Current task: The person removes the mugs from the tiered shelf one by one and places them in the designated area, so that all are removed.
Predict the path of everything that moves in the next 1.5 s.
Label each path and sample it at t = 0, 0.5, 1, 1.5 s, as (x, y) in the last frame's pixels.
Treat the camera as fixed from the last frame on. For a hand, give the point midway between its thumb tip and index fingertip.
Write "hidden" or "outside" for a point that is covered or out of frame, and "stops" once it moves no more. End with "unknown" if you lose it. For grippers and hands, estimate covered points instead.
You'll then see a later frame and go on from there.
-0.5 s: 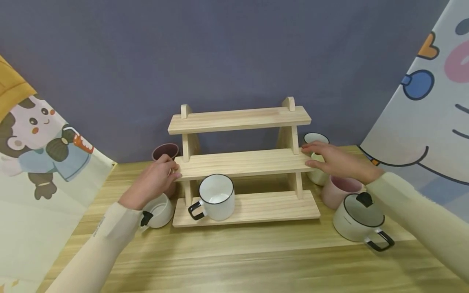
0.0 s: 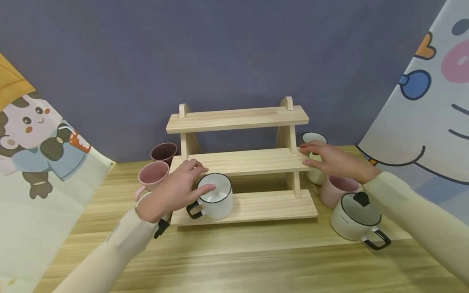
white mug with black rim and handle: (215, 196) (216, 197) (169, 215) (142, 244)
left hand: (211, 180) (219, 192) (169, 208) (140, 241)

